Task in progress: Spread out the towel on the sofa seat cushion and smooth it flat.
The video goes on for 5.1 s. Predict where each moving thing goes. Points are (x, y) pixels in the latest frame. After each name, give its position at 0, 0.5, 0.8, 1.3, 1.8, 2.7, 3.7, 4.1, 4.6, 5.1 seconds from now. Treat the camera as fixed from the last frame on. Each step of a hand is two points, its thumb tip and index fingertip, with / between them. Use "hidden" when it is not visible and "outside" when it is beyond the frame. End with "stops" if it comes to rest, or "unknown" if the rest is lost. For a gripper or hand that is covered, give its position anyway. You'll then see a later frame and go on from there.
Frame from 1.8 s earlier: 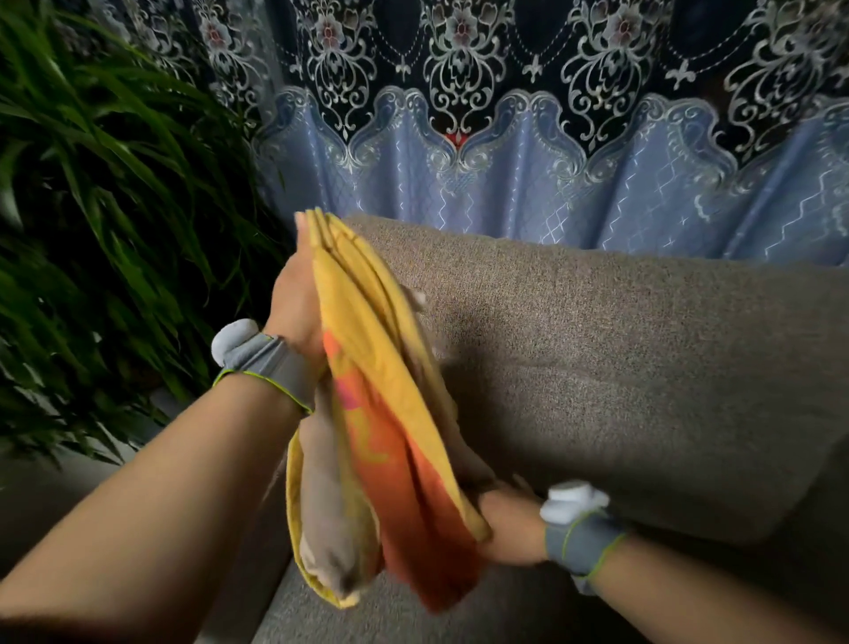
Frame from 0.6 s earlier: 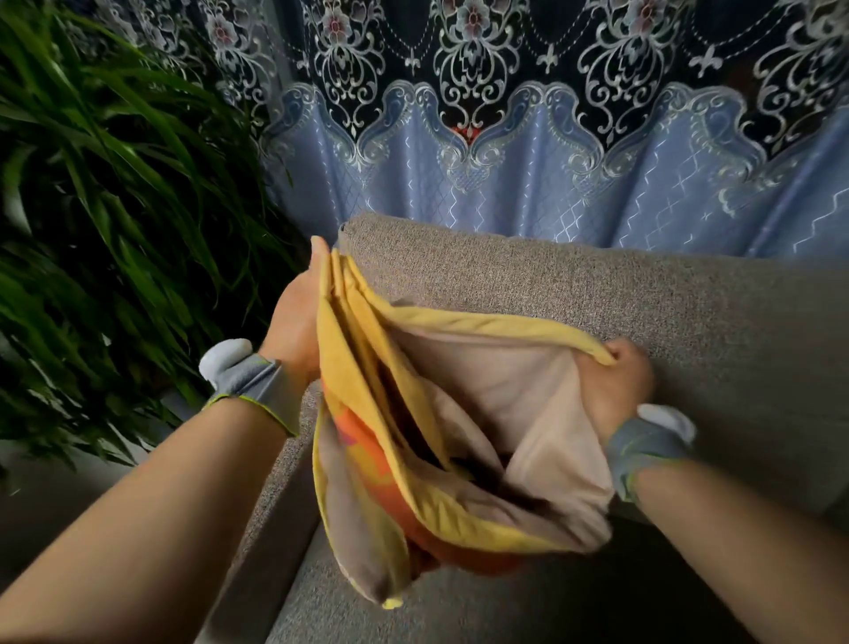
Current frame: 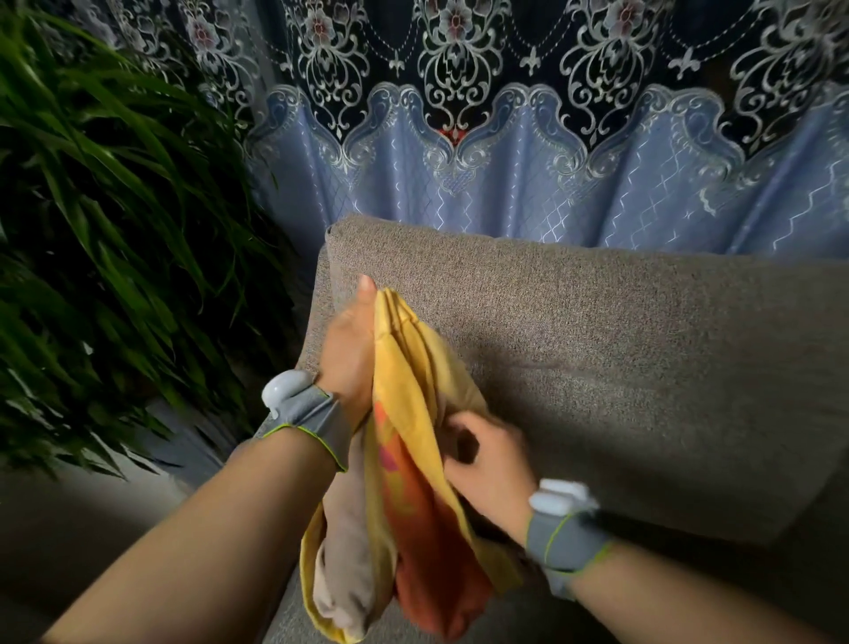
orange dinosaur towel with yellow border: (405, 478) (405, 459) (422, 447) (425, 453) (424, 414) (467, 457) (550, 403) (508, 416) (560, 452) (594, 460)
left hand: (372, 271)/(389, 327) (353, 252)/(370, 307) (362, 229)/(385, 290) (319, 240)/(322, 290) (352, 150)/(379, 228) (331, 311)/(331, 350) (427, 231)/(432, 215) (415, 237)/(417, 227) (412, 399)/(421, 400) (427, 446)/(427, 426)
right hand: (436, 451)/(436, 439) (441, 420)/(438, 407) (481, 415)/(482, 412) (526, 397)/(550, 388) (515, 439)/(526, 465) (616, 384)/(615, 356) (723, 439)/(720, 430) (669, 459)/(704, 467) (742, 289)/(742, 324) (759, 279)/(752, 309)

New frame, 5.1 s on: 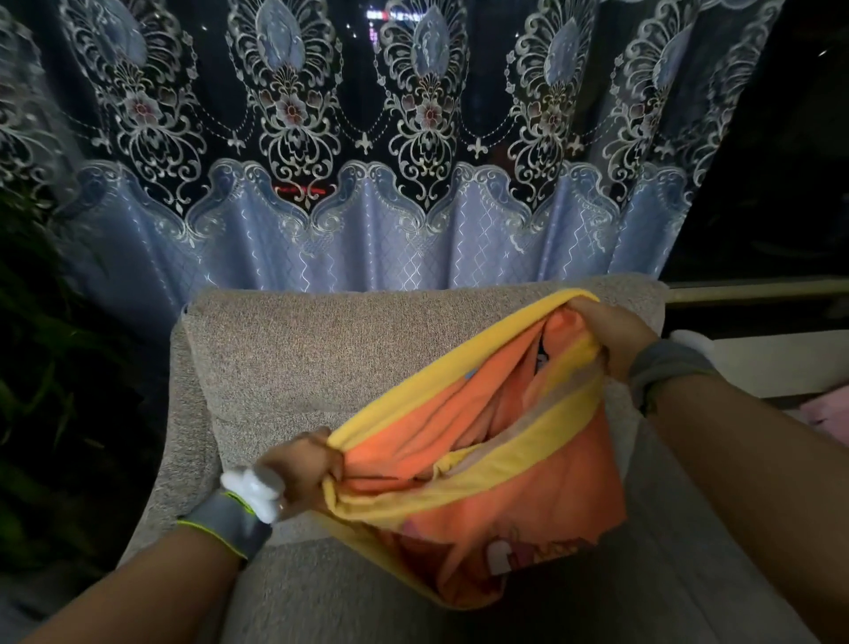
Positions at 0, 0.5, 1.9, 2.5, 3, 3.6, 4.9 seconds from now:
orange dinosaur towel with yellow border: (488, 465) (424, 483) (414, 473) (383, 461) (400, 442) (416, 474) (543, 521)
left hand: (344, 504)/(340, 484) (278, 403)/(291, 395) (369, 374)/(378, 356) (306, 321)/(323, 309) (265, 370)/(287, 363) (282, 400)/(296, 398) (507, 487)/(520, 433)
right hand: (556, 301)/(559, 321) (579, 371)/(587, 371) (529, 442)/(535, 437) (485, 460)/(464, 487) (531, 390)/(539, 398) (538, 401)/(512, 387) (559, 404)/(542, 403)

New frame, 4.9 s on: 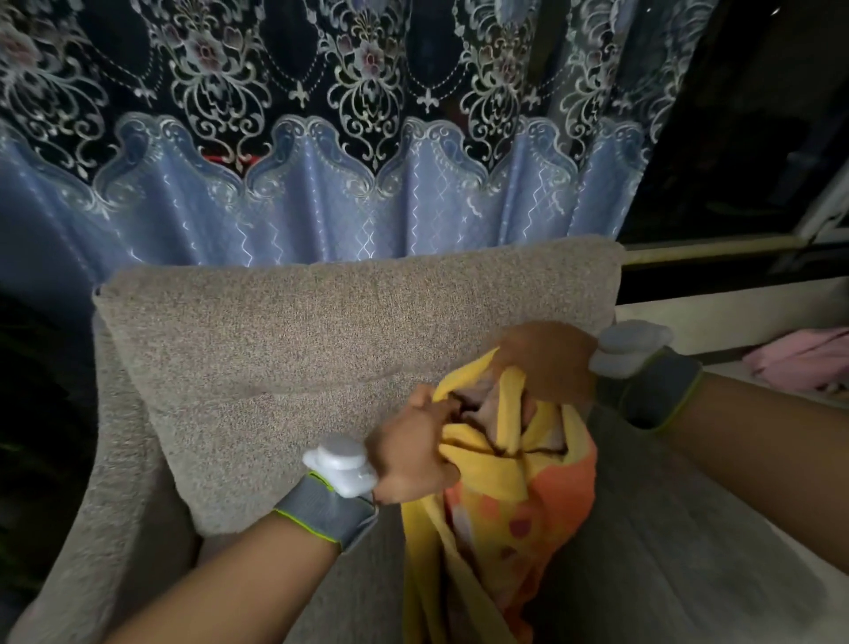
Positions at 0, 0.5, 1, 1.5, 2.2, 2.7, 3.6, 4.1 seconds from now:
orange dinosaur towel with yellow border: (494, 498) (449, 482) (419, 487) (406, 471) (387, 465) (382, 428) (375, 417) (391, 319)
left hand: (456, 466)/(470, 408) (423, 437)/(428, 384) (268, 466)/(282, 427) (221, 462)/(229, 432) (186, 447)/(191, 414) (200, 423)/(203, 407) (173, 312)/(156, 295) (225, 203)/(216, 198)
right hand: (509, 375)/(493, 375) (452, 399)/(443, 354) (522, 333)/(517, 322) (564, 363)/(566, 362) (533, 337)/(539, 355) (577, 280)/(575, 277) (598, 269)/(587, 259) (554, 185)/(548, 187)

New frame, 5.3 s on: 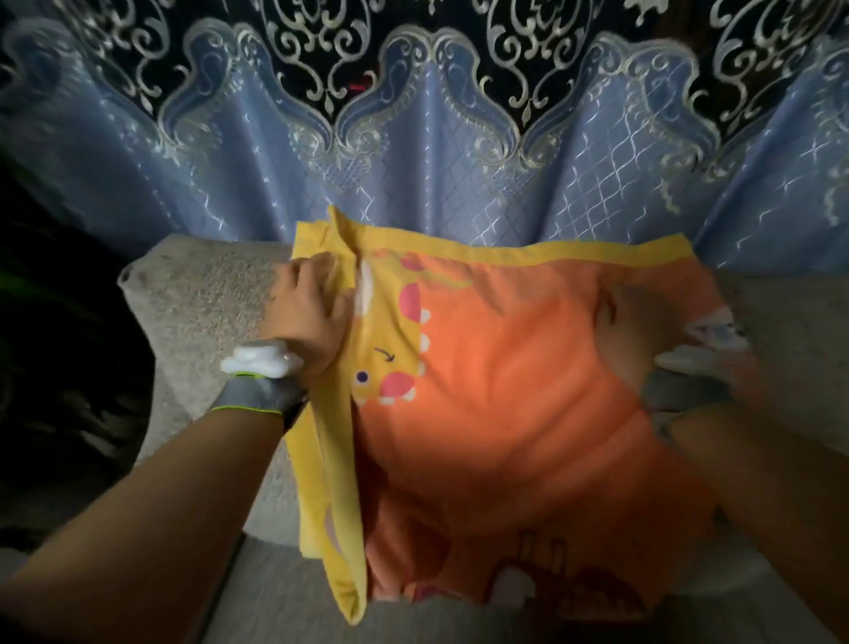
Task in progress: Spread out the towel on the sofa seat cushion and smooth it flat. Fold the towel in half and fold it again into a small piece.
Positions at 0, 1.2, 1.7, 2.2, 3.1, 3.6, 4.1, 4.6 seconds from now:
orange dinosaur towel with yellow border: (511, 412) (474, 431) (485, 436) (477, 442) (430, 419) (472, 412) (479, 400) (488, 401)
left hand: (352, 289)/(327, 252) (300, 627)/(309, 640) (260, 631)/(263, 627) (318, 505)/(312, 473) (276, 392)/(277, 395) (290, 490)/(282, 492) (399, 620)/outside outside/(505, 614)
right hand: (606, 290)/(603, 302) (397, 608)/(386, 606) (468, 630)/(471, 623) (391, 539)/(392, 537) (283, 245)/(289, 246) (348, 477)/(338, 431) (570, 620)/(563, 621) (626, 595)/(604, 573)

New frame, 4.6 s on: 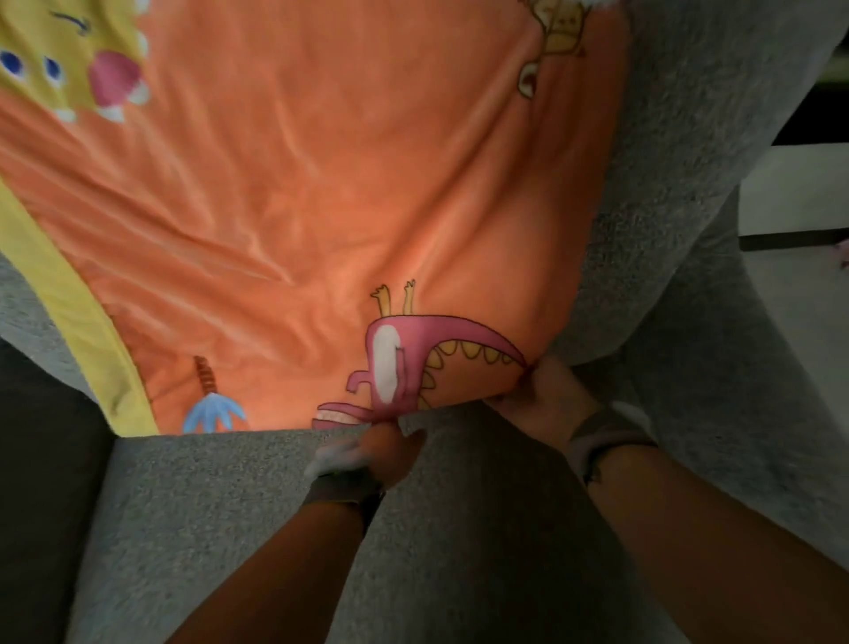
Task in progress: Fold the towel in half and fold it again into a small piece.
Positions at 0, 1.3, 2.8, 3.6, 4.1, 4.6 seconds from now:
orange dinosaur towel with yellow border: (332, 173) (287, 134) (333, 203) (334, 182) (333, 196) (305, 181)
left hand: (422, 424)/(397, 409) (451, 278)/(421, 283) (618, 461)/(600, 442) (690, 485)/(730, 508) (587, 502)/(613, 402) (687, 434)/(596, 470)
right hand: (502, 348)/(479, 333) (505, 204)/(487, 224) (631, 458)/(670, 463) (582, 494)/(612, 441) (648, 515)/(714, 495) (613, 491)/(616, 463)

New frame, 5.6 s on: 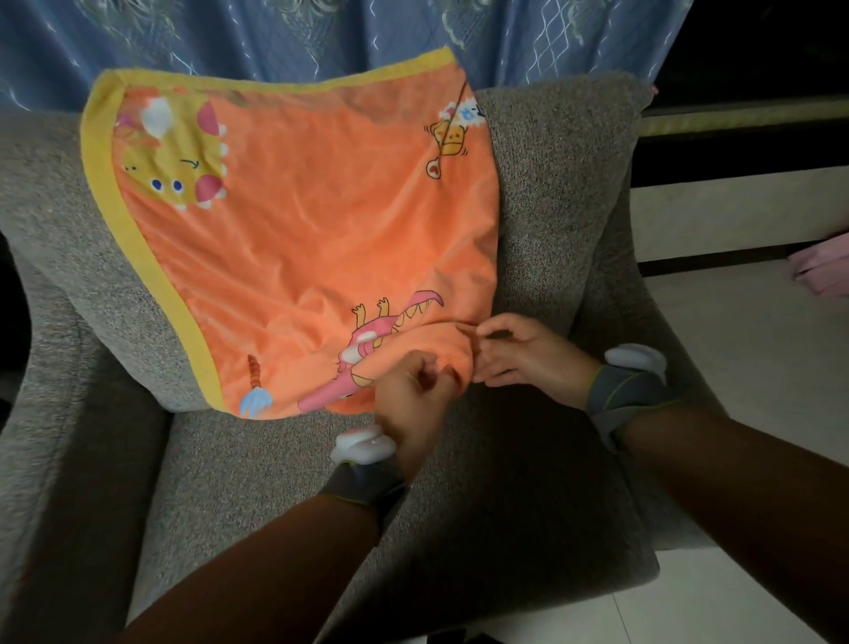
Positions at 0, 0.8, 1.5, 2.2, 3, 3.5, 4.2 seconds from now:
orange dinosaur towel with yellow border: (312, 232) (313, 238) (307, 239) (316, 217) (290, 214) (306, 217) (287, 196)
left hand: (450, 369)/(446, 379) (492, 451)/(496, 448) (462, 434)/(472, 410) (354, 411)/(358, 402) (164, 210)/(101, 198) (174, 209)/(164, 233) (63, 120)/(92, 149)
right hand: (472, 347)/(469, 341) (473, 402)/(481, 385) (490, 388)/(470, 428) (464, 364)/(467, 369) (415, 174)/(422, 173) (419, 167)/(481, 184) (456, 96)/(459, 99)

